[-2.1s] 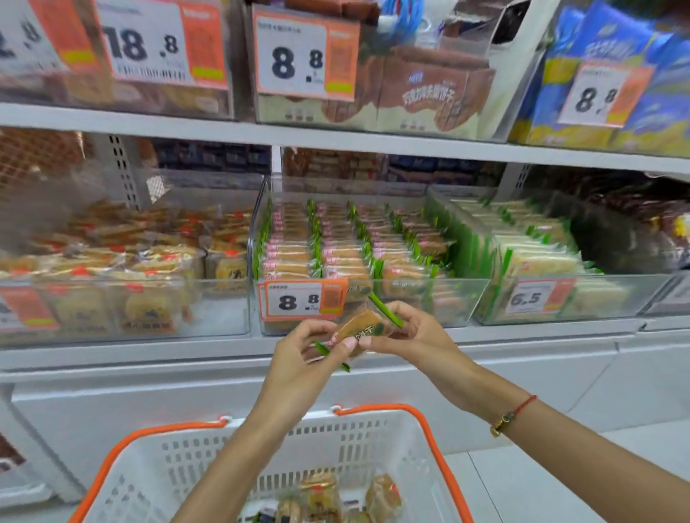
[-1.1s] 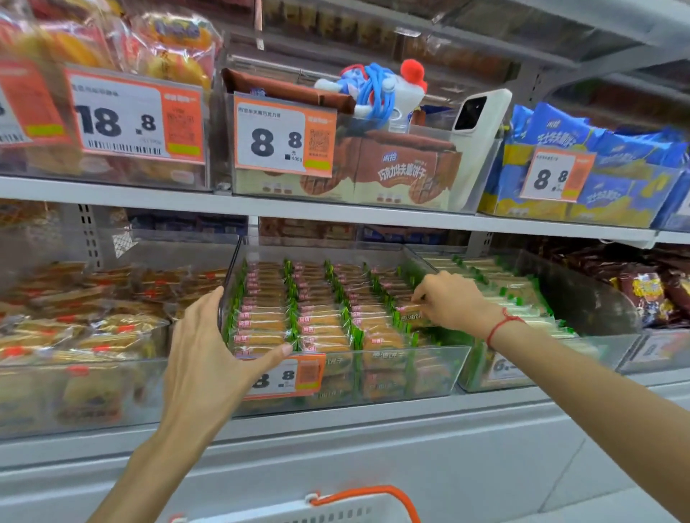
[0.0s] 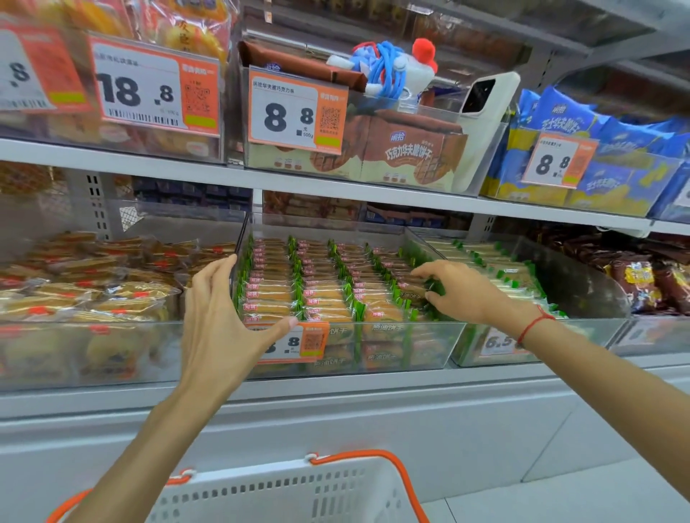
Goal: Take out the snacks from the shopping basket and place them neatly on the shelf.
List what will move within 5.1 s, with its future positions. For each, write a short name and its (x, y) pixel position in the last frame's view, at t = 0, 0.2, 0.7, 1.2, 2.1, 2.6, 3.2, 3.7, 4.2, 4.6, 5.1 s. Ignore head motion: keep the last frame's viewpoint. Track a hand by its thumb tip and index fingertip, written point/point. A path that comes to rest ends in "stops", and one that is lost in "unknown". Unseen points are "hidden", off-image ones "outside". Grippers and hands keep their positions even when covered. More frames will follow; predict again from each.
green-edged biscuit packet: hidden hidden outside outside outside (333, 421) (425, 280) (411, 288) (409, 293) (415, 294) (415, 294)
left hand: (295, 320)/(236, 254) (290, 350)/(263, 294) outside outside outside/(284, 493) (331, 421)/(337, 420) (283, 303)/(254, 269) (297, 310)/(230, 249) (295, 311)/(231, 251) (271, 341)/(255, 295) outside
right hand: (426, 291)/(411, 271) (404, 330)/(399, 318) outside outside (294, 506)/(292, 505) (329, 406)/(320, 393) (421, 276)/(423, 267) (417, 285)/(403, 277) (407, 294)/(402, 288) (407, 308)/(400, 291) outside

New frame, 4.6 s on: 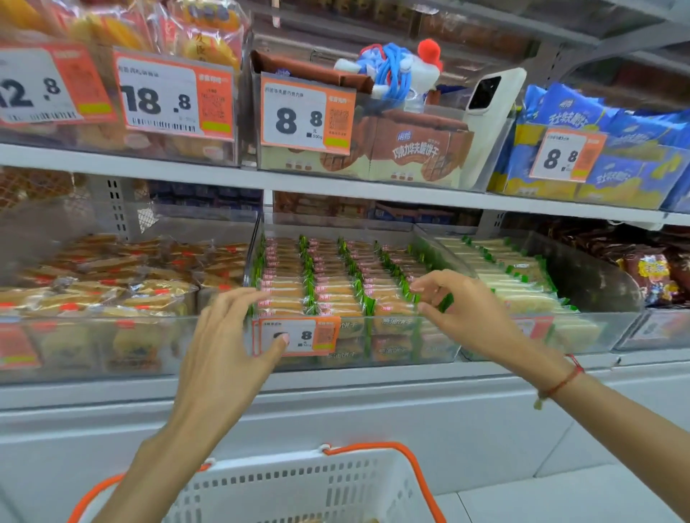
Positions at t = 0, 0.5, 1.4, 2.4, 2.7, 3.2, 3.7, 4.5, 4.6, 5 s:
green-edged biscuit packet: hidden hidden outside (331, 392) (355, 399) (448, 263) (423, 292) (431, 293) (429, 299) (429, 299)
left hand: (285, 337)/(269, 292) outside outside (332, 403)/(333, 399) (351, 404)/(354, 400) (303, 311)/(252, 249) (308, 321)/(249, 253) (283, 323)/(236, 260) (272, 341)/(248, 292) (256, 508)/(262, 493)
right hand: (416, 304)/(408, 288) outside outside (375, 350)/(356, 378) (354, 399)/(349, 379) (449, 270)/(443, 250) (429, 286)/(421, 282) (422, 296)/(414, 281) (407, 336)/(400, 322) (346, 508)/(340, 500)

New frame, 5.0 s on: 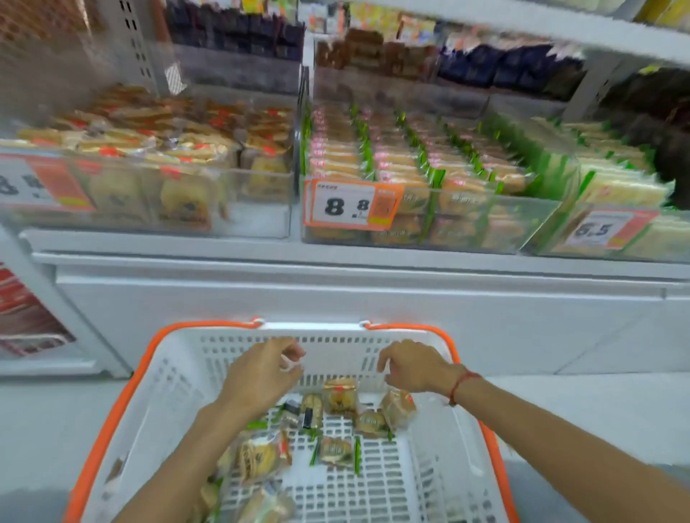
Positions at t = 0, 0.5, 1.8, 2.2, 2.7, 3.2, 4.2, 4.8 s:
green-edged biscuit packet: (336, 452) (327, 450) (403, 289) (558, 155) (512, 185) (502, 189) (520, 177) hidden
green-edged biscuit packet: (372, 424) (372, 424) (372, 424) (372, 424) (372, 424) (372, 424) (372, 424) (356, 432)
left hand: (305, 360)/(310, 350) outside/(285, 489) (383, 279)/(386, 261) (347, 198)/(291, 126) (346, 196)/(297, 110) (345, 197)/(303, 114) (270, 464)/(270, 457) (251, 508)/(265, 481)
right hand: (383, 372)/(376, 366) (342, 456)/(335, 426) (407, 285)/(398, 271) (568, 155)/(566, 137) (508, 177)/(504, 169) (515, 185)/(499, 174) (383, 408)/(374, 402) (371, 436)/(356, 410)

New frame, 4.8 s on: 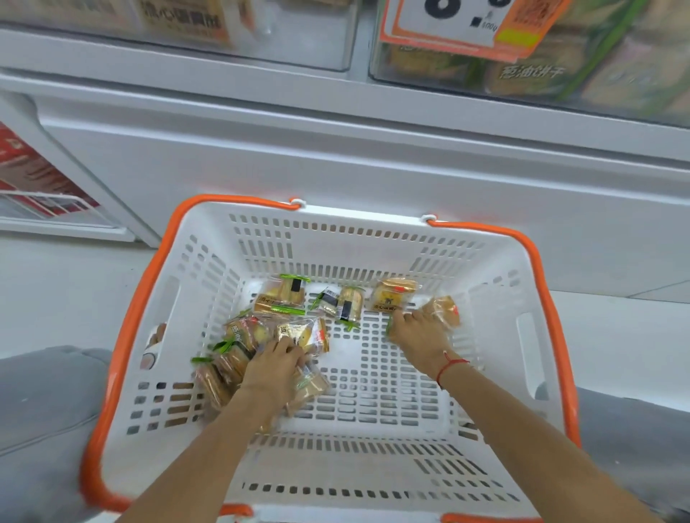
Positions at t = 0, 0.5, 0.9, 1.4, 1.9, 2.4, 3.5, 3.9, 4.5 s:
green-edged biscuit packet: (397, 327) (414, 294) (586, 182) outside outside outside stops
green-edged biscuit packet: (349, 305) (349, 305) (349, 305) (349, 305) (349, 305) (349, 305) (347, 309) (353, 290) (575, 118)
left hand: (290, 378)/(303, 358) (404, 280)/(395, 298) (527, 197)/(541, 176) outside outside outside (275, 332)/(292, 299) (314, 303)/(312, 284) (522, 161)/(523, 145)
right hand: (413, 333)/(399, 306) (399, 298)/(392, 266) (559, 166)/(537, 147) outside outside outside (362, 320)/(348, 290) (350, 292)/(350, 294) (566, 135)/(537, 120)

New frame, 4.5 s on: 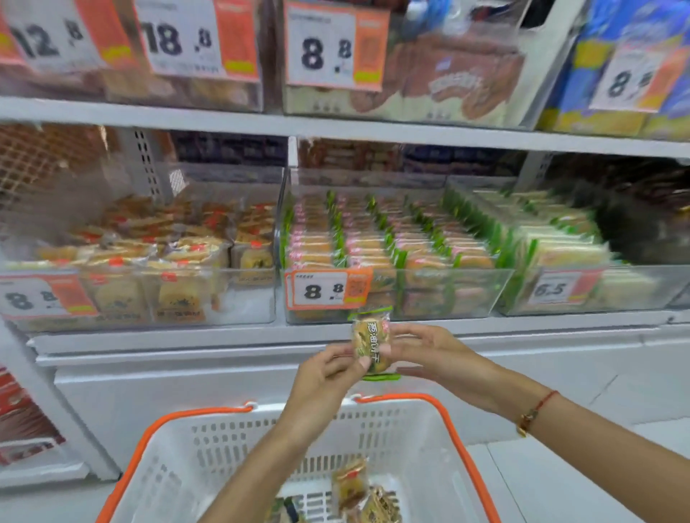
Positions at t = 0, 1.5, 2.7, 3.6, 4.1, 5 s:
green-edged biscuit packet: (373, 344) (489, 257) hidden (479, 262) (479, 262) hidden
green-edged biscuit packet: hidden hidden (254, 502) (335, 414) (360, 266) (309, 180)
left hand: (368, 361)/(368, 352) (457, 257)/(468, 235) outside/(240, 503) (319, 401)/(323, 405) (343, 256)/(344, 255) (281, 201)/(286, 187)
right hand: (377, 349)/(371, 338) (497, 276)/(486, 257) outside/(256, 482) (344, 406)/(337, 394) (353, 276)/(347, 239) (316, 182)/(318, 170)

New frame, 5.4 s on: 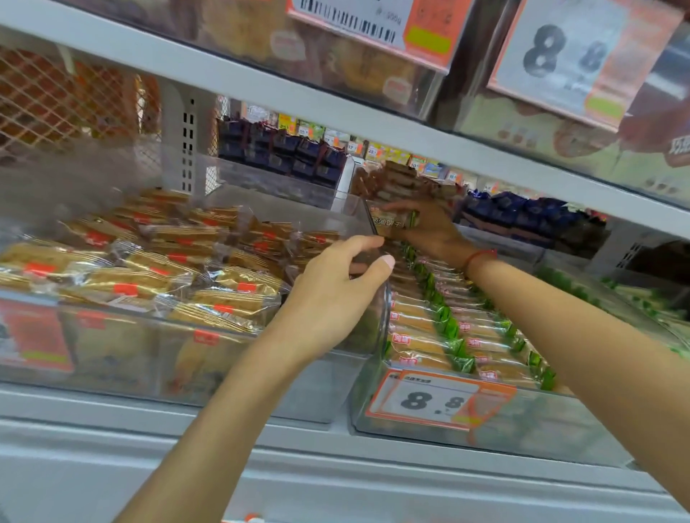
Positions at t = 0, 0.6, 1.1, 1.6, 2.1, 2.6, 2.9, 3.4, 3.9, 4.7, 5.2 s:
green-edged biscuit packet: outside outside outside outside outside outside outside outside (461, 268) (391, 225) (390, 225)
left hand: (387, 252)/(389, 229) (388, 253)/(383, 233) (389, 256)/(389, 233) outside outside outside outside outside/(354, 521) (395, 257)/(374, 229) (391, 252)/(381, 233) (389, 257)/(379, 238)
right hand: (381, 234)/(379, 212) (380, 239)/(375, 210) (414, 285)/(402, 249) outside outside outside outside outside/(373, 514) (467, 265)/(460, 242) (389, 233)/(382, 210) (386, 245)/(394, 199)

